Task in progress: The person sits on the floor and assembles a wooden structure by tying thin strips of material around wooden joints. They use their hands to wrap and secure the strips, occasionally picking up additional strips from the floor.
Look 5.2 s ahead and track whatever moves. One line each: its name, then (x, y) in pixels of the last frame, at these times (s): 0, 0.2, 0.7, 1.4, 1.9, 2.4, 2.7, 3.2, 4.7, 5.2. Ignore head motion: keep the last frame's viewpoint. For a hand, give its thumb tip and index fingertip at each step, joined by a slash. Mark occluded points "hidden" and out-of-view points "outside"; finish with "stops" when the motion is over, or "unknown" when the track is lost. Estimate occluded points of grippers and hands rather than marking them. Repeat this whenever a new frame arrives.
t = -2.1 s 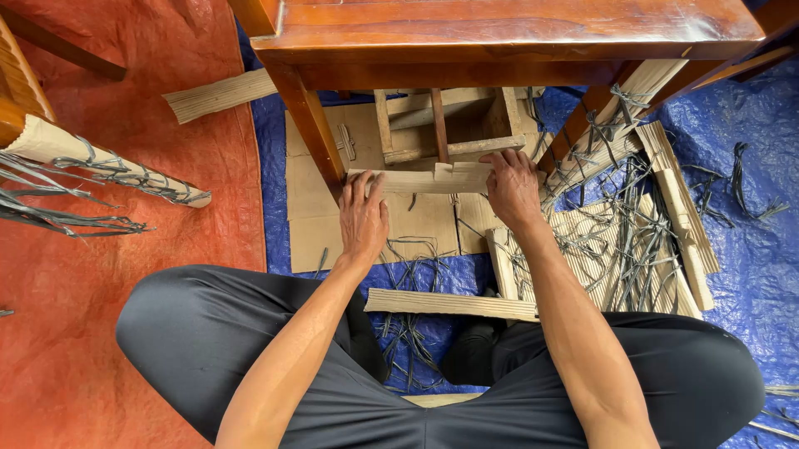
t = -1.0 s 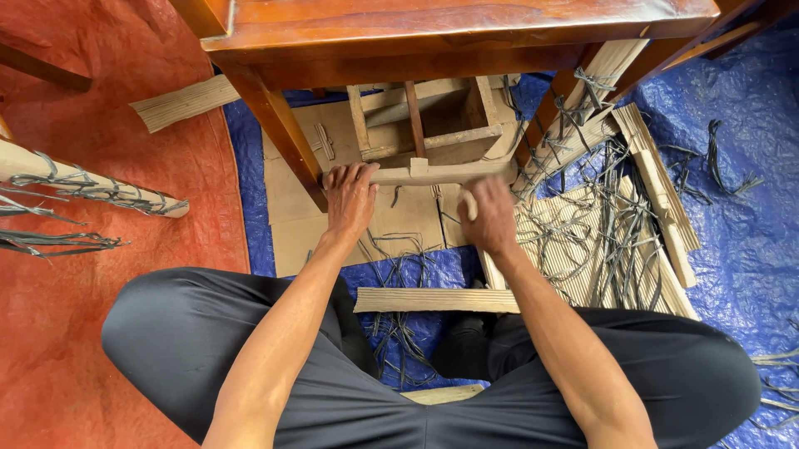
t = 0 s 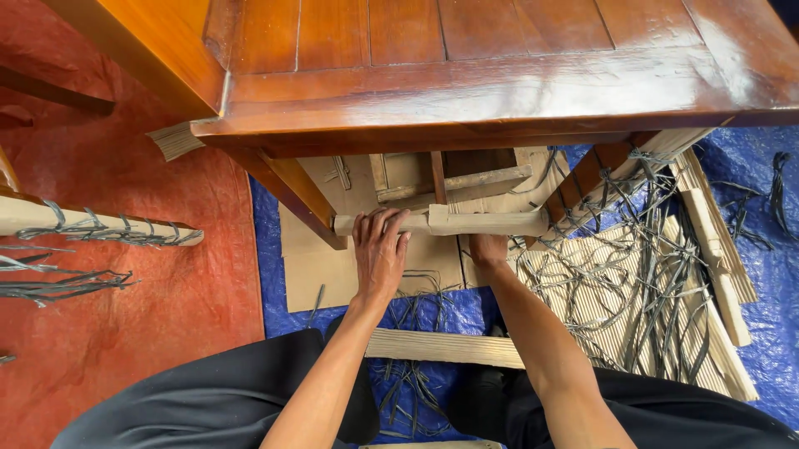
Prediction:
short grey plastic tie strip: hidden hidden hidden (428, 231) (431, 233) (430, 222) (431, 207) (430, 232) (423, 222) (422, 218)
left hand: (408, 235)/(405, 211) (407, 230)/(405, 209) (409, 229)/(406, 211) (420, 231)/(416, 215) (429, 229)/(420, 213) (431, 209)/(425, 221) (438, 202)/(429, 202) (427, 234)/(429, 227) (426, 223)/(421, 219) (419, 223)/(417, 219)
right hand: (476, 228)/(475, 220) (473, 232)/(476, 232) (471, 223)/(473, 216) (426, 231)/(419, 224) (437, 223)/(432, 232) (434, 229)/(431, 244) (434, 226)/(425, 239) (435, 229)/(421, 238) (432, 204)/(429, 209) (428, 221)/(425, 210)

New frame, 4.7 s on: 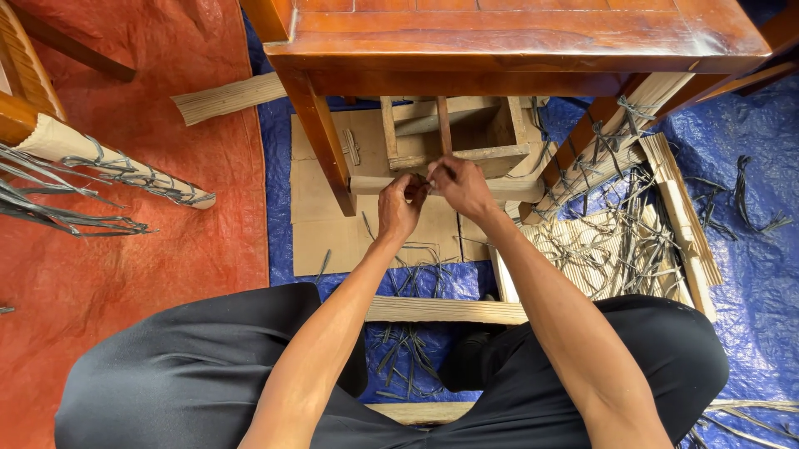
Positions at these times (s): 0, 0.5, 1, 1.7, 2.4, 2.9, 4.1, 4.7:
left hand: (427, 187)/(423, 184) (421, 187)/(419, 183) (425, 177)/(419, 177) (417, 178)/(412, 177) (425, 193)/(422, 184) (424, 192)/(422, 192) (417, 188)/(420, 190) (418, 195)/(419, 203)
right hand: (434, 167)/(431, 174) (429, 185)/(427, 176) (432, 179)/(427, 177) (428, 174)/(429, 179) (430, 190)/(430, 187) (436, 189)/(434, 184) (435, 176)/(440, 172) (438, 172)/(444, 170)

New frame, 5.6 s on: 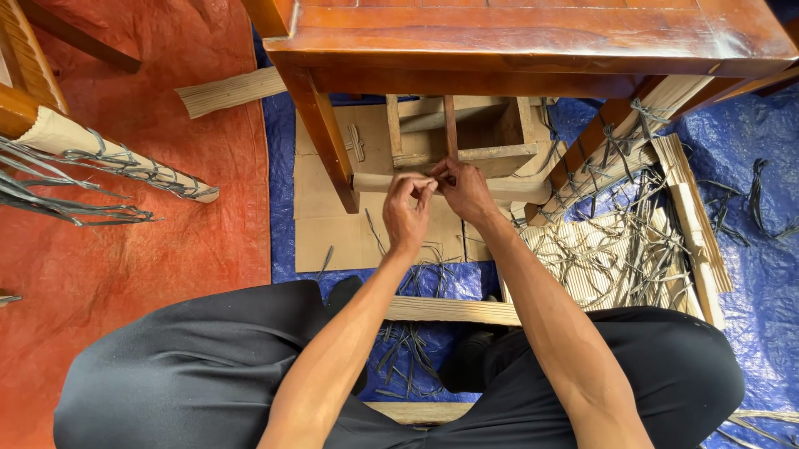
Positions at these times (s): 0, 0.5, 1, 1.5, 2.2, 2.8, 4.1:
left hand: (435, 183)/(427, 185) (428, 182)/(421, 179) (389, 161)/(404, 162) (417, 199)/(424, 173) (424, 191)/(418, 171) (424, 184)/(429, 178) (423, 183)/(419, 178)
right hand: (432, 180)/(435, 173) (432, 179)/(434, 179) (431, 177)/(432, 185) (430, 182)/(434, 188) (434, 189)/(435, 181) (437, 195)/(440, 185) (438, 199)/(441, 196)

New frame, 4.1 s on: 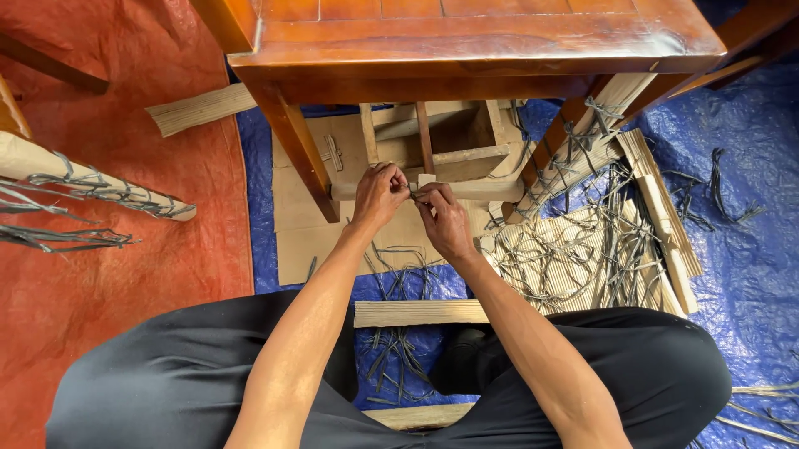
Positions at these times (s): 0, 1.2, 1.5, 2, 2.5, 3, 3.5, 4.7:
long grey plastic tie strip: hidden (424, 271) (424, 271) (424, 271) (428, 264) (442, 244) (441, 236) (402, 196)
left hand: (404, 189)/(400, 184) (383, 208)/(384, 198) (383, 266)/(378, 253) (406, 293)/(403, 279) (413, 269)/(413, 260) (442, 217)/(442, 214) (435, 218)/(425, 213) (408, 185)/(396, 194)
right hand: (419, 204)/(422, 201) (476, 265)/(476, 261) (468, 266)/(470, 266) (433, 284)/(434, 282) (450, 274)/(450, 268) (449, 239)/(436, 233) (444, 238)/(438, 245) (397, 205)/(393, 204)

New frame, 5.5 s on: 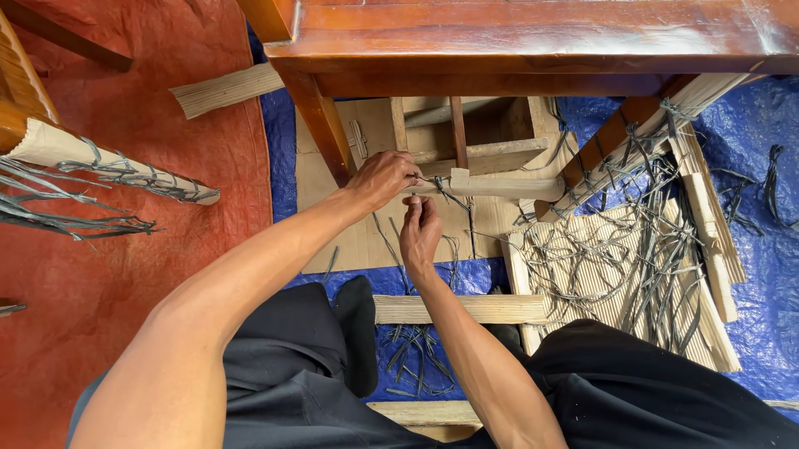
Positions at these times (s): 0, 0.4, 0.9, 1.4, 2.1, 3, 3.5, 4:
long grey plastic tie strip: (416, 185) (423, 183) (411, 162) (416, 155) (414, 164) (419, 170) (416, 171) (412, 181)
left hand: (421, 183)/(417, 177) (418, 187)/(420, 177) (421, 171)/(415, 169) (420, 164)/(411, 166) (417, 161)/(409, 161) (414, 165)/(406, 164) (419, 188)/(411, 161) (415, 186)/(407, 167)
right hand: (415, 197)/(405, 205) (432, 183)/(420, 193) (481, 163)/(463, 170) (447, 166)/(443, 159) (423, 176)/(421, 172) (421, 165)/(422, 176) (418, 169)/(421, 182) (419, 187)/(422, 179)

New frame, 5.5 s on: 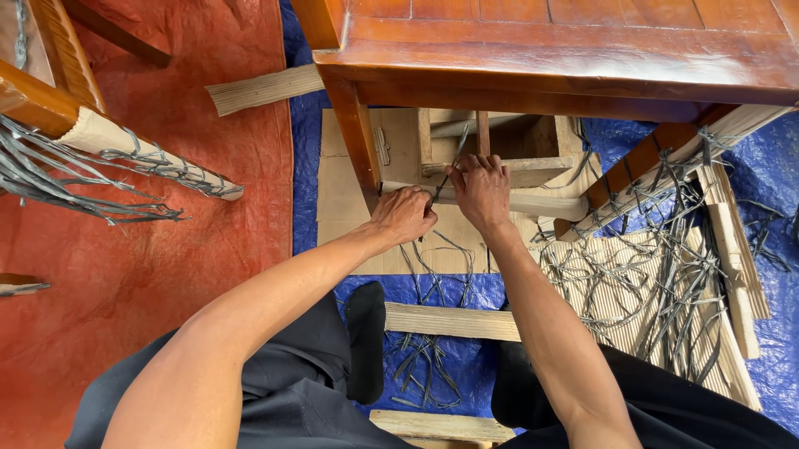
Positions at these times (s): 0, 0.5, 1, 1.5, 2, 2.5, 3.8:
left hand: (427, 213)/(419, 210) (424, 213)/(419, 210) (425, 211)/(422, 207) (428, 210)/(422, 207) (430, 177)/(423, 180) (433, 185)/(419, 170) (430, 192)/(428, 176)
right hand: (447, 169)/(457, 171) (437, 185)/(441, 184) (441, 176)/(446, 178) (439, 175)/(441, 175) (435, 182)/(434, 179) (439, 185)/(434, 182) (434, 187)/(437, 192)

